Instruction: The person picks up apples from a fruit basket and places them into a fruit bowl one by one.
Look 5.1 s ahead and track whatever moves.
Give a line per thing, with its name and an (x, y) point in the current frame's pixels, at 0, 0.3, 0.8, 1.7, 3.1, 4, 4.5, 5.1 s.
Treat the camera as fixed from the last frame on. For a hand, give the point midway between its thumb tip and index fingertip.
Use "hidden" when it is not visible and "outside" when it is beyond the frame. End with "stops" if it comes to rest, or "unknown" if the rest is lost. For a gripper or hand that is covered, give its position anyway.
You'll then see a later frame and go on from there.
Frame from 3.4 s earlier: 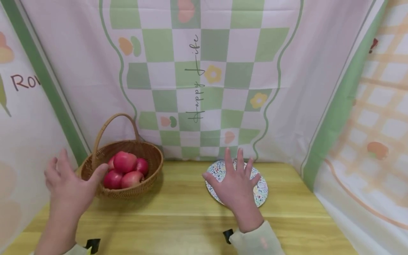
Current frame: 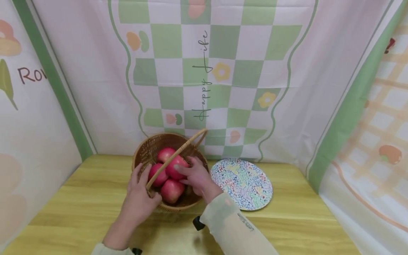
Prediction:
wicker basket with handle: (170, 170) (170, 170) (169, 170) (167, 170) (161, 169) (162, 172) stops
red apple: (177, 168) (177, 167) (176, 167) (178, 164) (237, 170) (244, 166) (241, 163) (240, 161)
left hand: (163, 179) (162, 179) (162, 179) (161, 180) (151, 183) stops
right hand: (189, 160) (185, 164) (184, 167) (185, 162) (246, 171) (250, 164) (249, 161) (257, 157)

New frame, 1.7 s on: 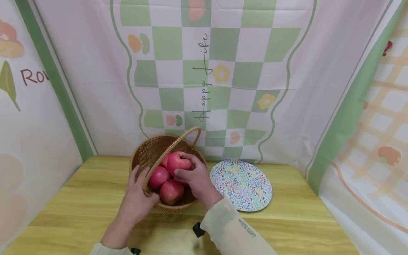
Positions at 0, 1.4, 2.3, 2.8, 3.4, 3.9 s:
red apple: (178, 164) (237, 171) (244, 167) (241, 164) stops
left hand: (161, 181) (151, 183) stops
right hand: (185, 162) (246, 172) (250, 165) (249, 162) (257, 158) unknown

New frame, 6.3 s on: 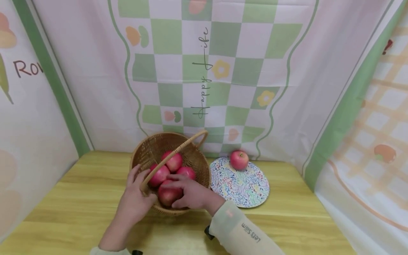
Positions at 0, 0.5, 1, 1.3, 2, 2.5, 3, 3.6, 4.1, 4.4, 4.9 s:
red apple: (170, 194) (167, 196) (167, 197) (166, 197) (167, 199) (167, 199) (168, 190) (179, 176) (186, 171) (201, 168) (238, 164)
red apple: (186, 174) (186, 174) (186, 174) (186, 174) (186, 174) (186, 174) (186, 174) (182, 183) stops
right hand: (176, 196) (176, 196) (174, 195) (171, 195) (172, 196) (174, 199) (175, 191) (187, 175) (196, 170) (211, 166) (247, 162)

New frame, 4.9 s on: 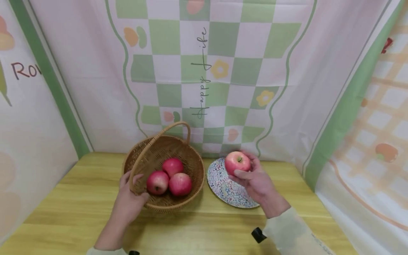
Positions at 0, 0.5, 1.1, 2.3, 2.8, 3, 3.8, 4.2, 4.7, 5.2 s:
red apple: (237, 164) (271, 171) (263, 177) (256, 175) (257, 171) stops
right hand: (247, 162) (279, 166) (268, 172) (265, 170) (270, 169) (271, 169) (285, 155) (257, 149) (221, 147) (201, 161)

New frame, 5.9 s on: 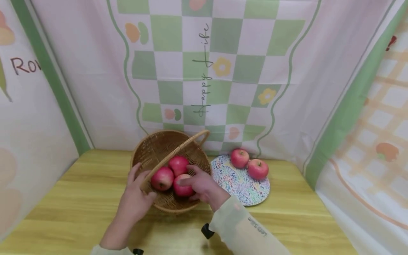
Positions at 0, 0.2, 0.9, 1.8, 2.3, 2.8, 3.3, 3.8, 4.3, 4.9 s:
red apple: (184, 186) (184, 185) (182, 188) (181, 185) (182, 181) (182, 179) (187, 179) (198, 175) (225, 169) (234, 179)
right hand: (189, 174) (189, 175) (186, 186) (190, 185) (190, 180) (191, 179) (196, 180) (209, 177) (236, 171) (241, 177)

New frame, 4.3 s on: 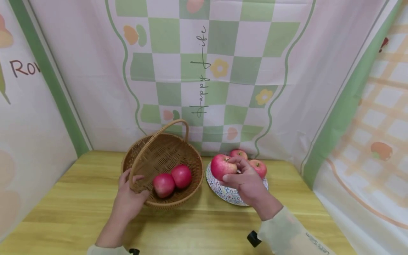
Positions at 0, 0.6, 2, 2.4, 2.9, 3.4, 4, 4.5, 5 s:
red apple: (223, 168) (232, 178) (220, 166) stops
right hand: (234, 171) (239, 177) (229, 166) (234, 165) (238, 154) (227, 150) (188, 162) (169, 178) (166, 187)

